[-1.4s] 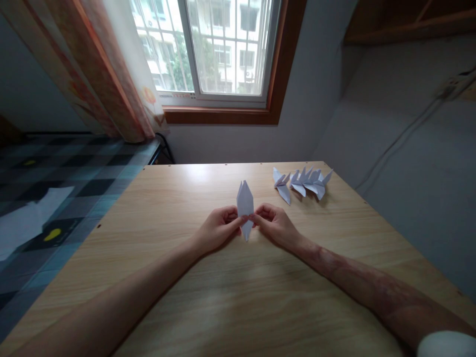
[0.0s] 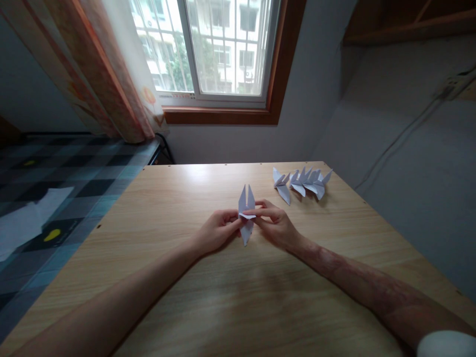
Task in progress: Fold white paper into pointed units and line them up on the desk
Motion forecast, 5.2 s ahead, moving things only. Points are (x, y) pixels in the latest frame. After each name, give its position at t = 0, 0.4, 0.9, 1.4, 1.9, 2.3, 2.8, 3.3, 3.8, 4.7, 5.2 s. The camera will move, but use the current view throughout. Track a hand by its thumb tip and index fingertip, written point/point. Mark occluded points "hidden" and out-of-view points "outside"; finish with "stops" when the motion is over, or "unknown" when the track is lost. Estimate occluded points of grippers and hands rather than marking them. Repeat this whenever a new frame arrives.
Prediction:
white folded paper crane: (247, 214) (248, 215) (248, 215) (247, 214) (247, 215) (246, 226) (245, 227) (244, 227) (245, 228) (242, 222) (236, 229)
left hand: (250, 220)/(251, 226) (248, 216)/(252, 227) (245, 214)/(250, 226) (247, 214)/(248, 227) (251, 221)/(255, 225) (248, 228)/(251, 234) (247, 228)/(248, 235) (248, 229)/(247, 236) (249, 229)/(247, 237) (247, 223)/(245, 225) (250, 225)/(248, 224)
right hand: (251, 218)/(244, 215) (253, 217)/(245, 213) (253, 219)/(246, 221) (252, 217)/(258, 214) (251, 221)/(260, 216) (261, 207)/(257, 202) (261, 207)/(260, 208) (260, 208)/(264, 208) (260, 208)/(263, 209) (259, 209)/(262, 210) (255, 212)/(256, 213)

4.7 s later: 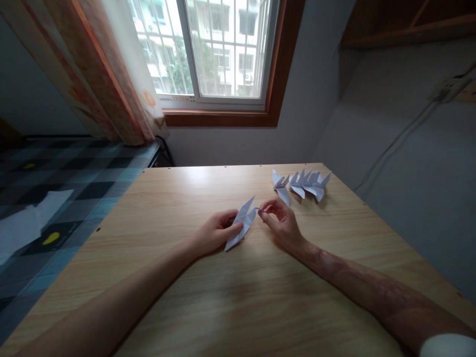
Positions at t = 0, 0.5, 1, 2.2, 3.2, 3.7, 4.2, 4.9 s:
white folded paper crane: (242, 224) (237, 232) (234, 241) (232, 244) (231, 245) (230, 246) (236, 249) (239, 250)
right hand: (259, 211)/(262, 212) (255, 215)/(257, 215) (252, 219)/(254, 220) (249, 223)/(250, 222) (247, 224)/(249, 227) (246, 226)/(247, 231) (247, 226)/(248, 230) (250, 223)/(252, 229)

